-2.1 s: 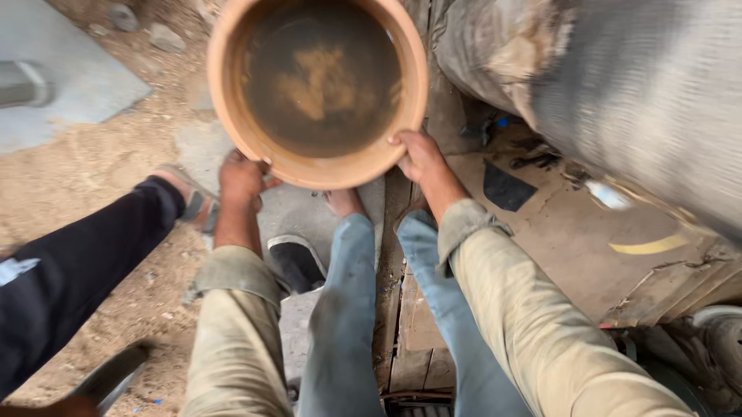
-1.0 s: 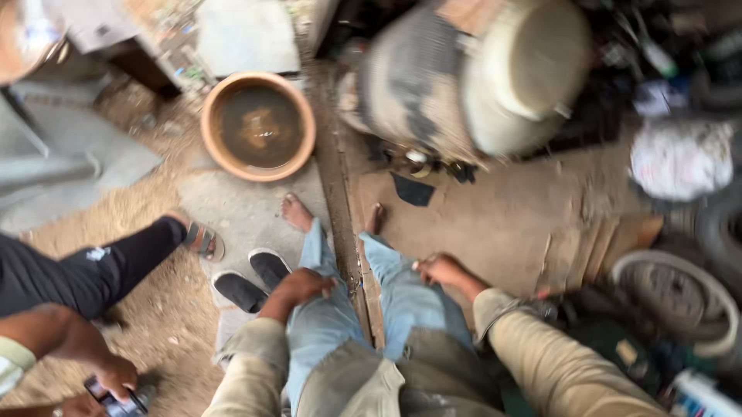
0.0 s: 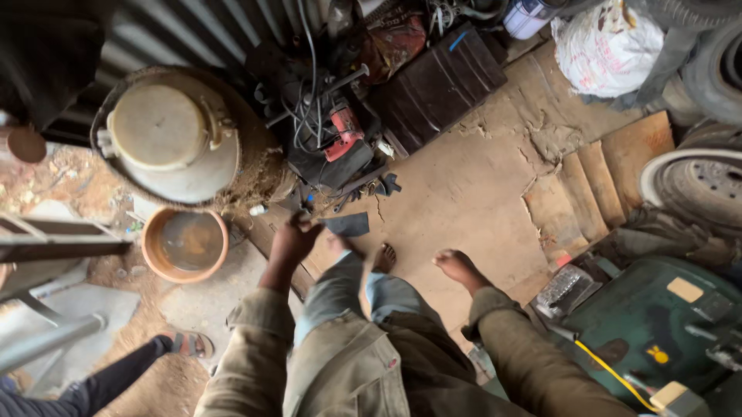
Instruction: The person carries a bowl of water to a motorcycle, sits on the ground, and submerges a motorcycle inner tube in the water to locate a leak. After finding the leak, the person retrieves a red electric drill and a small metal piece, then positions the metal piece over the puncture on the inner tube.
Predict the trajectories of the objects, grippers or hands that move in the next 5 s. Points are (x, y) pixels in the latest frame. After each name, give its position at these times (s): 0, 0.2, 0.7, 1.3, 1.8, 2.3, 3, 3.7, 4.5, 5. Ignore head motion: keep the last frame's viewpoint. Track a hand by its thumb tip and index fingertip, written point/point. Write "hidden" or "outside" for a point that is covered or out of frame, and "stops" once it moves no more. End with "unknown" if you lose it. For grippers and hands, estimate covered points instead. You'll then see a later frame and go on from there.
red electric drill: (343, 129) (343, 129) (343, 129) (338, 123) (450, 160) (486, 182) (467, 259) (418, 248) (454, 255) (461, 323)
looped grey power cable: (310, 110) (310, 110) (305, 92) (374, 36) (429, 61) (391, 84) (391, 84) (391, 84) (391, 84) hidden
left hand: (323, 227)/(303, 211) (317, 170)/(281, 162) (319, 120)/(299, 121) (384, 64)/(378, 64) (443, 78)/(440, 82) (386, 210)/(363, 219) (454, 295)/(445, 272) (402, 306)/(391, 282) (366, 285)/(350, 265) (490, 399)/(463, 373)
right hand: (429, 257)/(436, 259) (403, 237)/(408, 236) (347, 178)/(350, 179) (340, 140)/(342, 142) (461, 173)/(468, 175) (527, 192)/(520, 182) (551, 283)/(529, 247) (560, 9)/(550, 22) unknown

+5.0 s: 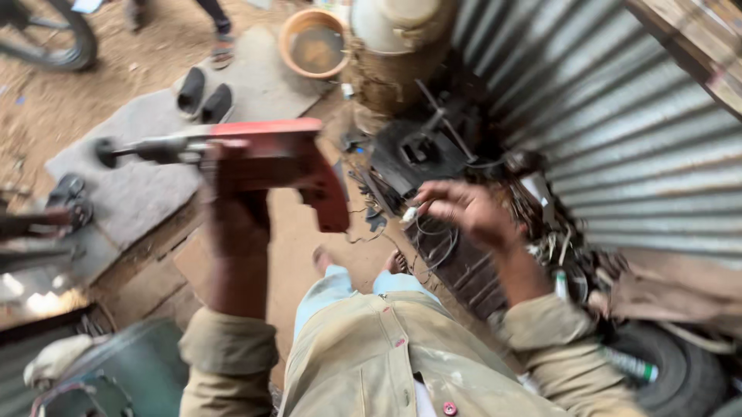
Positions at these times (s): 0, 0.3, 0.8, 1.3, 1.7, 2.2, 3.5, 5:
red electric drill: (264, 156) (280, 220) (134, 279) (150, 175) (47, 41) outside outside outside
left hand: (210, 151)/(228, 141) (244, 209)/(258, 206) (85, 282)/(122, 265) (69, 244)/(94, 241) outside/(18, 177) outside outside outside
right hand: (432, 211)/(422, 195) (329, 261)/(303, 248) (154, 307)/(164, 305) (165, 190)/(170, 196) (53, 64)/(69, 69) outside outside outside

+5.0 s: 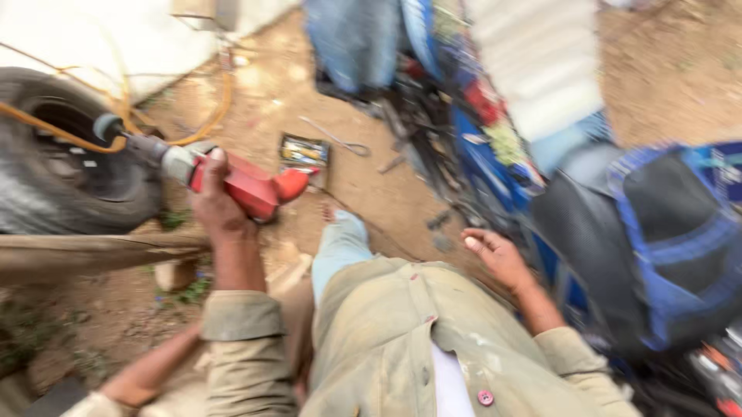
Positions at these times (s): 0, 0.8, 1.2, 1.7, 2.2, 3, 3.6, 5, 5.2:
red electric drill: (238, 185) outside outside outside outside (212, 109) (270, 167) (285, 138) (302, 144)
left hand: (218, 153)/(213, 153) outside outside outside outside outside outside outside outside
right hand: (471, 242)/(466, 233) outside outside outside outside (182, 85)/(186, 96) (252, 145)/(254, 164) (265, 121)/(271, 135) (279, 130)/(288, 143)

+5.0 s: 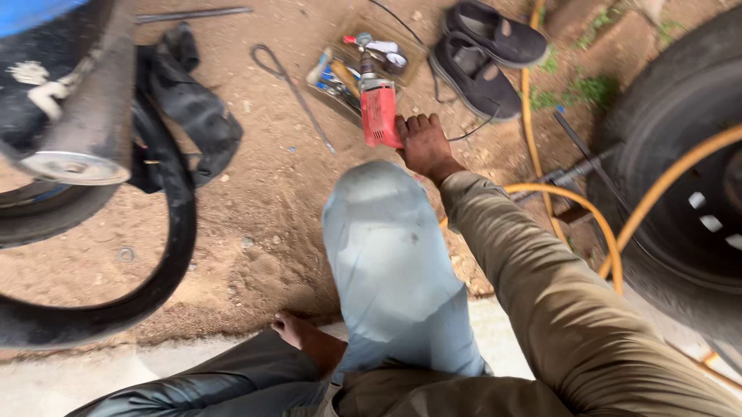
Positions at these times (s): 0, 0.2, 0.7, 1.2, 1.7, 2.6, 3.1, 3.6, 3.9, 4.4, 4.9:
red electric drill: (379, 110) (357, 95) (372, 93) (367, 85) stops
black inner tube: (110, 307) (110, 307) (110, 307) (19, 294) (1, 327) outside (39, 371) (43, 322) (16, 313) (8, 291) outside
small metal piece: hidden hidden hidden hidden hidden hidden hidden outside (138, 399) outside outside
left hand: (117, 344)/(86, 349) (76, 354)/(39, 361) (5, 363)/outside (79, 314)/(37, 328) outside outside outside unknown
right hand: (398, 151)/(399, 116) (383, 134)/(378, 100) (397, 128)/(387, 99) (343, 98)/(333, 71) (263, 313)/(223, 296) outside outside/(214, 409) (49, 365)/(38, 335) (20, 361)/(20, 328) (19, 342)/(26, 313) (63, 327)/(52, 303)

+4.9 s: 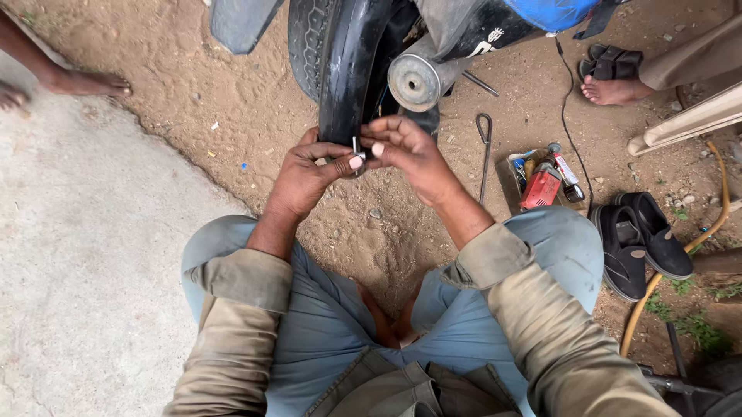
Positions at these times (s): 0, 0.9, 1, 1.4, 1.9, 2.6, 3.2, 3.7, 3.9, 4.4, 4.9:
black inner tube: (345, 75) (382, 96) (381, 94) (375, 89) (375, 93) (372, 89) (366, 82) (367, 81) (362, 81) stops
small metal piece: (357, 152) (435, 160) (430, 151) hidden hidden hidden hidden hidden hidden hidden hidden
left hand: (358, 165)/(355, 155) (396, 161)/(366, 157) (395, 163)/(378, 152) (386, 161)/(380, 158) (385, 170)/(376, 168) (382, 165)/(373, 161) (376, 160)/(366, 154) (376, 161)/(366, 156) (372, 158)/(363, 153) stops
right hand: (374, 145)/(369, 130) (439, 159)/(439, 156) (430, 150)/(431, 148) (406, 113)/(408, 105) (397, 109)/(396, 103) (386, 110)/(386, 91) (389, 107)/(387, 95) (376, 109)/(377, 91) (378, 108)/(376, 97) (387, 110)/(385, 96) (391, 106)/(394, 109)

